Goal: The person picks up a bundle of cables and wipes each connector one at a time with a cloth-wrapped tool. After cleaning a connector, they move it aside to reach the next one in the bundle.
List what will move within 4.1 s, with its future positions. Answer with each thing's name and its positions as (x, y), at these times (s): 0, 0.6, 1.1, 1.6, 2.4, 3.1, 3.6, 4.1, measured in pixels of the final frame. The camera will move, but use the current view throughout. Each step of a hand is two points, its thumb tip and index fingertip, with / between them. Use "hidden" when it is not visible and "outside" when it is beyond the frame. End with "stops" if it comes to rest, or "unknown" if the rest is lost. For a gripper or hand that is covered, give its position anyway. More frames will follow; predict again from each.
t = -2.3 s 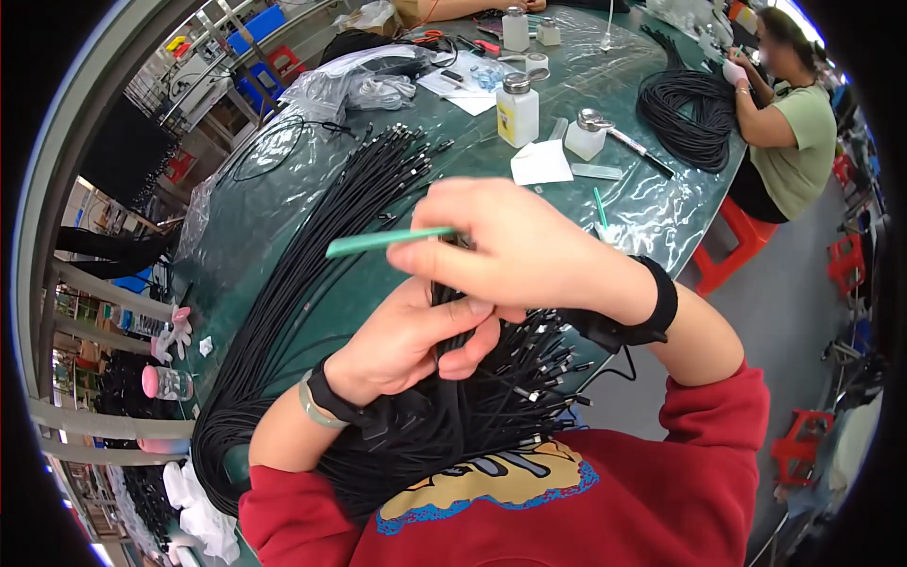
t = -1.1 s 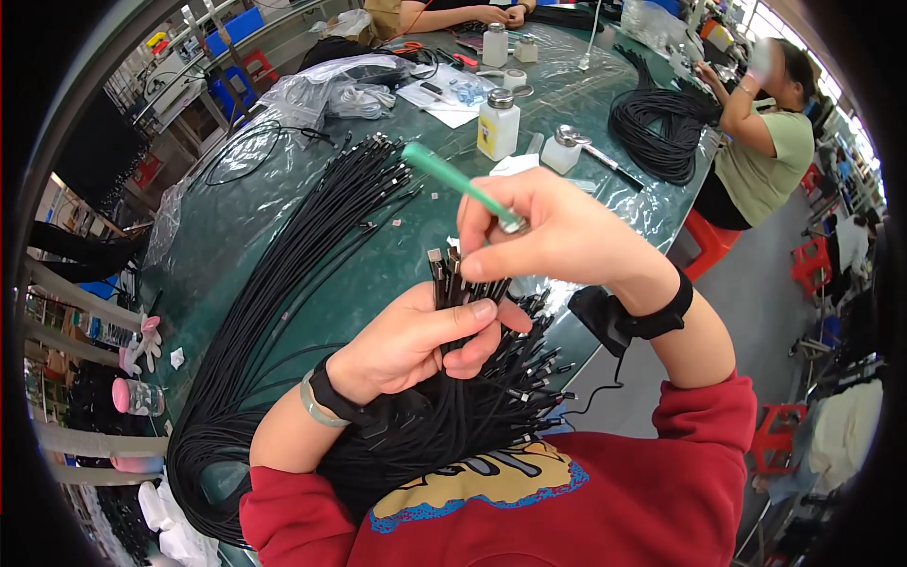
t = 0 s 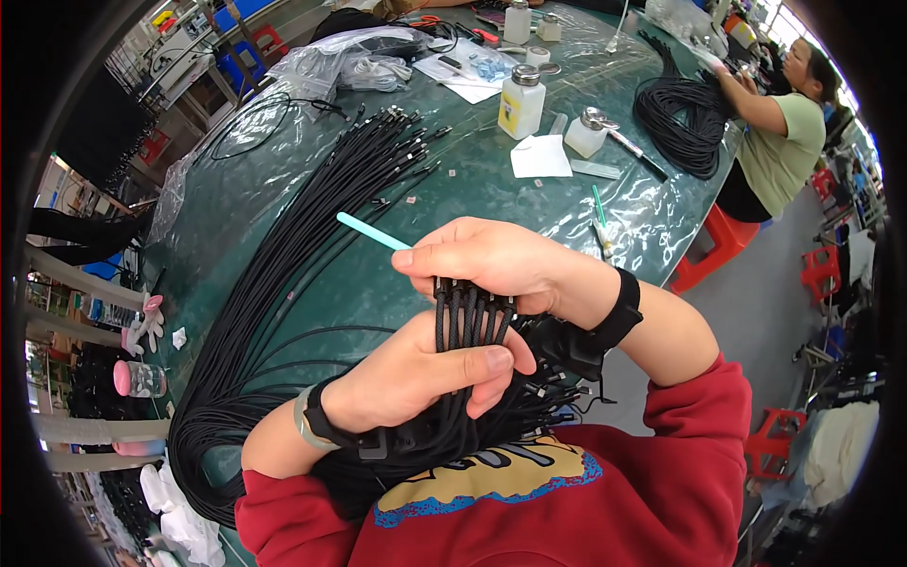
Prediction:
bundle of black cables: (468, 319) (388, 271) (334, 293) (334, 294) (330, 290) (310, 303) (310, 301) (294, 306)
green cloth-tipped cleaning tool: (404, 248) (431, 198) (460, 177) (465, 249) (401, 257) (418, 252) (411, 267) (408, 283)
left hand: (511, 356)/(524, 365) (423, 269)/(454, 276) (369, 285)/(403, 263) (367, 290)/(397, 269) (354, 276)/(373, 249) (363, 298)/(360, 260) (357, 307)/(365, 267) (305, 295)/(352, 281)
right hand: (397, 255)/(439, 291) (415, 210)/(431, 224) (444, 173)/(431, 224) (400, 278)/(392, 258) (395, 285)/(389, 276) (381, 326)/(398, 327) (378, 341)/(385, 338) (380, 355)/(388, 353)

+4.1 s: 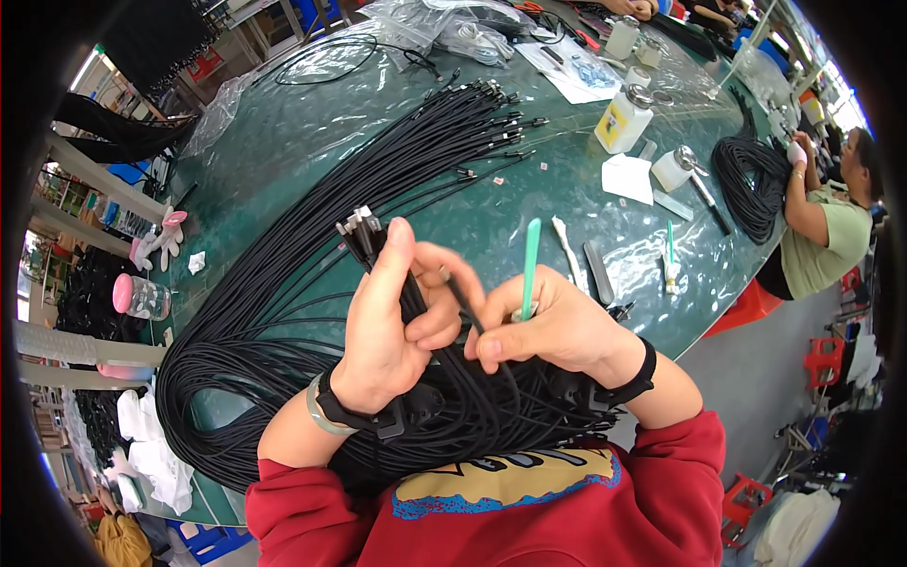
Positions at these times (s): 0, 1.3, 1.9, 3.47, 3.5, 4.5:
bundle of black cables: (390, 269) (396, 264) (420, 261) (454, 267) (454, 266) (463, 267)
green cloth-tipped cleaning tool: (529, 278) (556, 250) (551, 262) (545, 263) (548, 262) (553, 267)
left hand: (414, 261)/(471, 260) (473, 276)/(469, 242) (457, 244)/(487, 226) (470, 248)/(497, 233) (471, 247)/(496, 231) (464, 264)/(482, 224)
right hand: (479, 348)/(484, 347) (477, 314)/(492, 310) (471, 296)/(469, 280) (473, 291)/(475, 293) (476, 288)/(479, 291) (475, 307)/(483, 301)

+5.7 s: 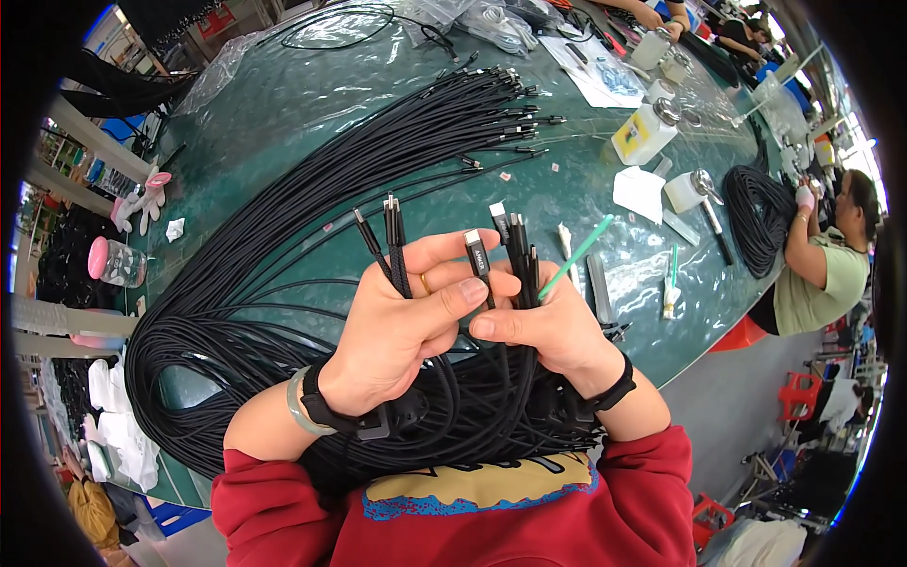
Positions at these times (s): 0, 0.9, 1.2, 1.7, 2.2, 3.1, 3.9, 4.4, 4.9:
bundle of black cables: (503, 281) (516, 277) (520, 276) (507, 277) (522, 272) (518, 273) (530, 280) (543, 268) (607, 332)
green cloth-tipped cleaning tool: (568, 265) (570, 273) (572, 270) (548, 280) (570, 274) (561, 260) (581, 277) (589, 265) (746, 201)
left hand: (471, 274)/(489, 232) (468, 277)/(467, 233) (469, 283)/(480, 243) (465, 254)/(493, 235) (456, 260)/(461, 219) (467, 256)/(482, 219) (482, 283)/(490, 261) (498, 284)/(492, 218) (603, 396)/(588, 421)
right hand: (475, 325)/(474, 305) (478, 318)/(472, 312) (479, 327)/(487, 314) (472, 308)/(477, 309) (476, 309)/(475, 311) (474, 310)/(471, 302) (479, 332)/(485, 314) (485, 301)/(496, 294) (728, 201)/(671, 210)

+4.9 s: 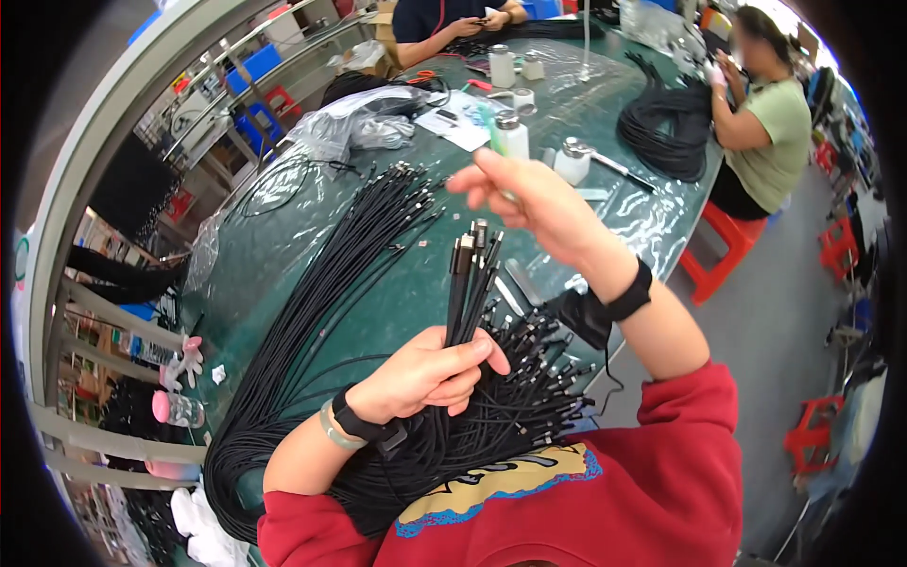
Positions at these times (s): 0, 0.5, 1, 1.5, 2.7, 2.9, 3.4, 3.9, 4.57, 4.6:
bundle of black cables: (465, 301) (484, 339) (401, 336) (383, 322) (388, 322) (388, 322) (382, 312) stops
green cloth-tipped cleaning tool: (500, 156) (415, 260) (480, 172) (466, 222) (446, 248) (448, 246) (459, 238) (450, 241) stops
left hand: (486, 343)/(501, 370) (521, 327)/(534, 349) (429, 325)/(456, 329) (407, 309)/(423, 305) (411, 312)/(417, 314) (411, 312)/(418, 312) (396, 300)/(417, 307) (401, 300)/(424, 311) stops
right hand: (473, 172)/(457, 205) (428, 244)/(427, 277) (447, 184)/(433, 236) (434, 260)/(430, 251) (424, 291)/(417, 279) (422, 289)/(415, 278) (426, 280)/(424, 266) (420, 282)/(417, 267) (425, 276)/(421, 263) (426, 273)/(422, 262)

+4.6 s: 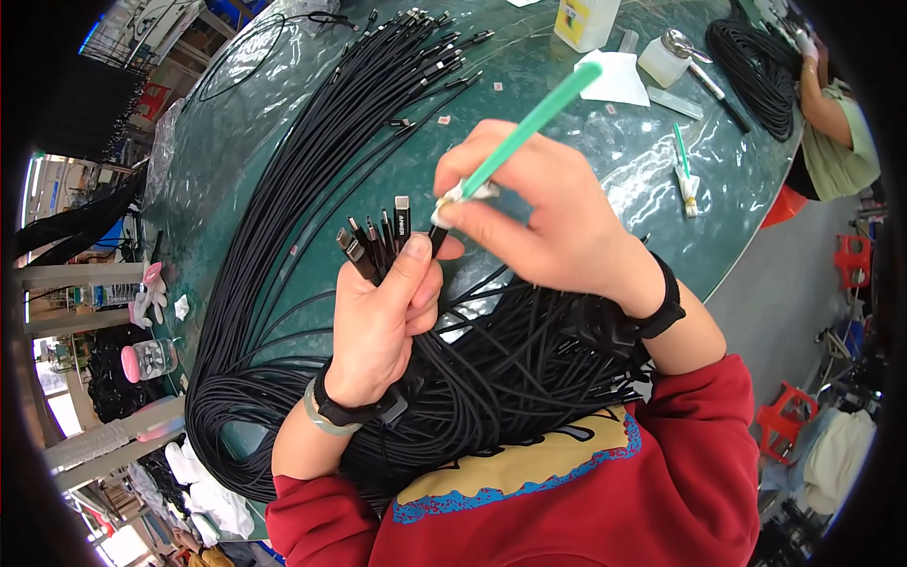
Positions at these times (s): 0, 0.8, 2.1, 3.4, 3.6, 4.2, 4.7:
bundle of black cables: (388, 252) (355, 319) (392, 371) (372, 288) (342, 286) (337, 323) (360, 361)
green cloth-tipped cleaning tool: (512, 143) (594, 147) (485, 302) (631, 163) (647, 211) (615, 250) (497, 349)
flat grey file: hidden (579, 155) (441, 256) (543, 181) (562, 214) (543, 234) (468, 274)
left hand: (417, 236)/(450, 251) (390, 294)/(437, 311) (454, 352)/(480, 360) (417, 269)/(460, 239) (376, 270)/(428, 232) (384, 296)/(433, 264) (428, 347)/(465, 344)
right hand: (469, 194)/(464, 174) (586, 183)/(589, 163) (451, 335)/(447, 296) (574, 234)/(548, 194) (596, 264)/(567, 226) (560, 295)/(550, 255) (489, 341)/(482, 305)

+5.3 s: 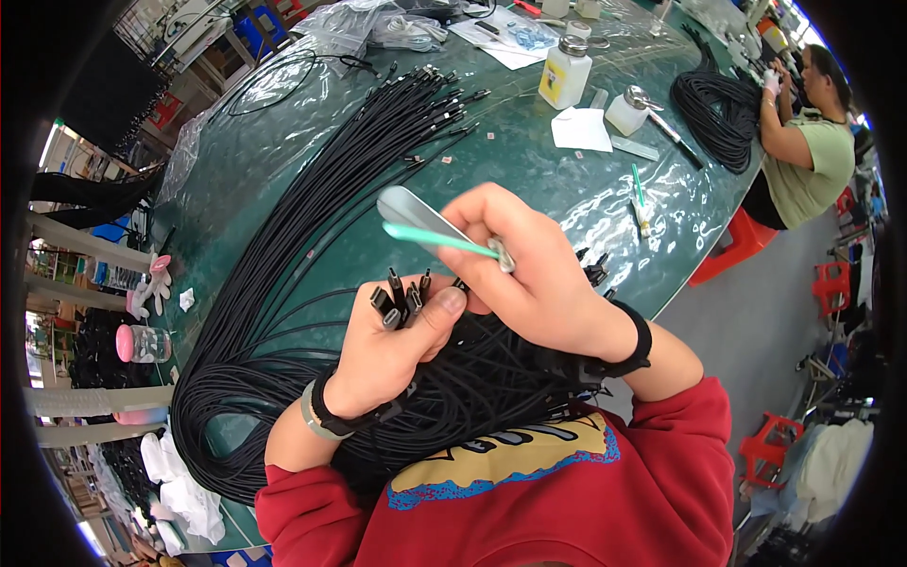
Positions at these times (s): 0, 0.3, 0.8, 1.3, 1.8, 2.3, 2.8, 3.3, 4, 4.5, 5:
bundle of black cables: (405, 305) (378, 274) (373, 292) (377, 300) (436, 359) (383, 308) (375, 262) (385, 261) (405, 293) (411, 301) (392, 273)
green cloth-tipped cleaning tool: (453, 244) (528, 179) (487, 291) (457, 274) (434, 227) (462, 289) (524, 252) (557, 207) (488, 258) (471, 222) (508, 201)
flat grey file: (432, 230) (483, 204) (462, 261) (439, 242) (435, 230) (439, 239) (493, 240) (520, 232) (464, 264) (451, 239) (480, 219)
left hand: (458, 292)/(478, 307) (434, 274)/(465, 277) (451, 291)/(445, 272) (458, 306)/(451, 290) (462, 309)/(461, 289) (450, 295)/(448, 272) (419, 234)/(428, 220) (414, 253)/(452, 246) (448, 287)/(462, 291) (457, 300)/(467, 295) (432, 258)/(454, 273)
right hand: (452, 247)/(449, 229) (490, 212)/(487, 194) (478, 282)/(473, 258) (456, 257)/(455, 230) (451, 245)/(455, 232) (463, 274)/(462, 238) (506, 264)/(505, 237) (529, 240)/(523, 228) (484, 279)/(483, 260) (463, 247)/(467, 234) (487, 233)/(492, 218)

